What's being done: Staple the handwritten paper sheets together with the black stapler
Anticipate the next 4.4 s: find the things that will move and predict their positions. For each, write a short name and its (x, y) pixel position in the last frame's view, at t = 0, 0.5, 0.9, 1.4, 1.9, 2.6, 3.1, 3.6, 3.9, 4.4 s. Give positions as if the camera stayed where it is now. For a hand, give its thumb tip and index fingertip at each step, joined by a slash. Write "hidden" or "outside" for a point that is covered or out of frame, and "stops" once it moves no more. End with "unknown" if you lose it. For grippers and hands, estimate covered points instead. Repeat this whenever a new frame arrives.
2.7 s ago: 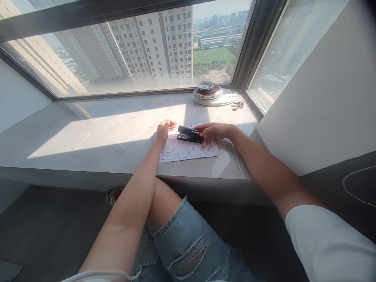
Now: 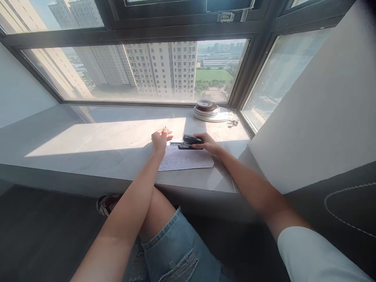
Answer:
strip of staples: hidden (188, 136) (190, 135) (210, 136) hidden hidden hidden hidden hidden hidden
left hand: (166, 128)/(170, 131) (191, 134)/(189, 139) (193, 134)/(191, 138) (156, 137)/(157, 135) (156, 138)/(159, 133) (159, 125)/(165, 129) (168, 129)/(172, 136) (172, 132)/(175, 137) (172, 134)/(177, 135) (174, 133)/(174, 132)
right hand: (191, 145)/(193, 144) (190, 137)/(188, 134) (190, 136)/(190, 137) (211, 133)/(213, 134) (188, 145)/(186, 140) (187, 150)/(186, 146) (189, 144)/(193, 142) (188, 145)/(192, 143) (190, 142)/(194, 140) (191, 143)/(194, 141)

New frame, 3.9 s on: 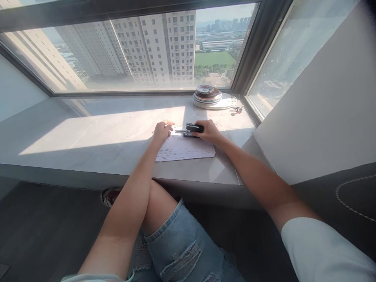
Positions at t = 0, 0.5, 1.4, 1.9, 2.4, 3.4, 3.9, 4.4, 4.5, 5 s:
black stapler: (194, 130) (193, 131) (193, 131) (192, 132) (192, 131) (190, 134) (217, 139) stops
left hand: (170, 125)/(175, 126) (172, 124)/(172, 123) (181, 132)/(181, 133) (181, 134)/(181, 134) (175, 135)/(175, 131) (171, 127)/(170, 127) (162, 120)/(164, 123) (259, 174)/(255, 173) (263, 178)/(256, 174) (236, 152)/(232, 153)
right hand: (190, 133)/(194, 131) (191, 134)/(194, 132) (190, 135)/(194, 132) (190, 135)/(194, 132) (190, 135)/(194, 132) (187, 139)/(192, 135) (222, 121)/(219, 121) (191, 130)/(190, 125) (177, 130)/(175, 125) (149, 135)/(146, 127)

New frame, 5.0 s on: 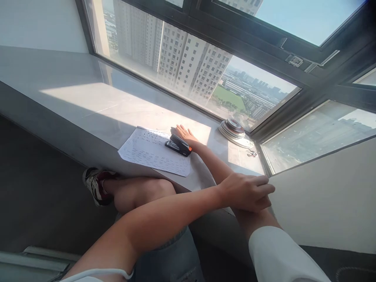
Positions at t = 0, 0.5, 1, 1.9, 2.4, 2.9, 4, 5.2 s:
black stapler: (179, 145) (179, 145) (207, 156) (225, 143) (208, 154) stops
left hand: (266, 193)/(260, 192) (220, 137)/(223, 140) (192, 146)/(195, 146) (191, 142)/(195, 143) (198, 140)/(201, 141) (194, 129)/(198, 134) stops
right hand: (176, 136)/(174, 127) (206, 145)/(202, 143) (205, 157)/(204, 151) (227, 143)/(226, 135) (211, 147)/(204, 147) (224, 140)/(205, 145) (221, 161)/(209, 153) (209, 162)/(208, 156)

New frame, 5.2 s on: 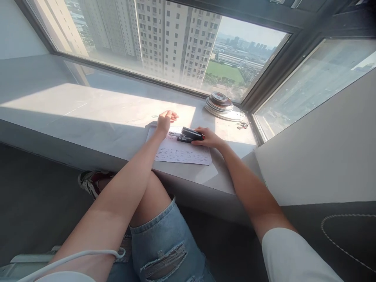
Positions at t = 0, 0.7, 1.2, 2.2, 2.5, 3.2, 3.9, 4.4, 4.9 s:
black stapler: (192, 136) (198, 126) (194, 126) (201, 120) (197, 128) (193, 135) stops
strip of staples: hidden hidden hidden hidden (190, 115) (198, 121) (211, 128) stops
left hand: (170, 111)/(176, 116) (184, 118)/(182, 121) (183, 120)/(183, 123) (179, 116)/(180, 116) (191, 114)/(191, 113) (200, 121)/(198, 123) (164, 124)/(166, 119) (167, 122)/(168, 122) (179, 114)/(180, 118)
right hand: (191, 143)/(191, 138) (197, 130)/(195, 122) (199, 130)/(191, 125) (199, 126)/(200, 122) (194, 131)/(197, 131) (198, 126)/(198, 121) (213, 128)/(213, 129) (192, 140)/(192, 133) (190, 136)/(195, 134)

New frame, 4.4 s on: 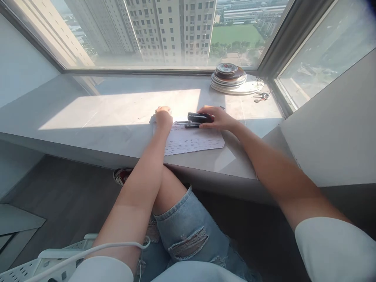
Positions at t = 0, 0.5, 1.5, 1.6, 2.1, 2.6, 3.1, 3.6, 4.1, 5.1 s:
black stapler: (199, 120) (200, 119) (205, 111) (205, 112) (205, 112) (205, 112) (217, 110) (210, 119) (197, 116) (219, 113)
handwritten paper sheets: (189, 137) (189, 137) (189, 137) (189, 137) (189, 137) (189, 137) (189, 137) (189, 137) (189, 137) (179, 131)
left hand: (172, 113)/(172, 113) (181, 102)/(183, 105) (185, 108)/(189, 105) (185, 108)/(187, 106) (189, 114)/(191, 115) (188, 115)/(190, 116) (202, 114)/(204, 106) (209, 124)/(209, 114) (191, 115)/(192, 113) (183, 126)/(178, 114)
right hand: (199, 128)/(198, 119) (197, 123)/(202, 120) (202, 118)/(207, 113) (201, 118)/(207, 113) (201, 119)/(207, 114) (202, 119)/(208, 112) (214, 115)/(216, 109) (207, 125)/(211, 116) (192, 122)/(196, 113) (213, 115)/(215, 109)

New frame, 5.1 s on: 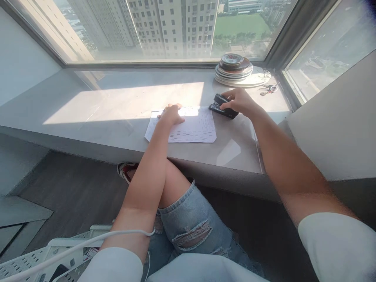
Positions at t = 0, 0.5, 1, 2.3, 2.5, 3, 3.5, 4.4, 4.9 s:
black stapler: (223, 106) (218, 107) (216, 108) (204, 115) (201, 116) (200, 116) (207, 112) stops
handwritten paper sheets: (182, 125) (180, 130) (179, 136) (178, 135) (177, 135) (176, 135) (177, 137) (170, 135) (171, 137)
small metal ruler: (157, 111) (160, 112) (163, 112) (165, 103) (164, 104) (163, 107) (165, 108) (157, 105) (156, 111)
right hand: (217, 108)/(219, 102) (214, 110)/(215, 101) (210, 110)/(210, 103) (197, 118)/(200, 117) (196, 122)/(200, 120) (192, 122)/(200, 122) (202, 105)/(213, 110) (200, 109)/(209, 114) (201, 122)/(203, 114)

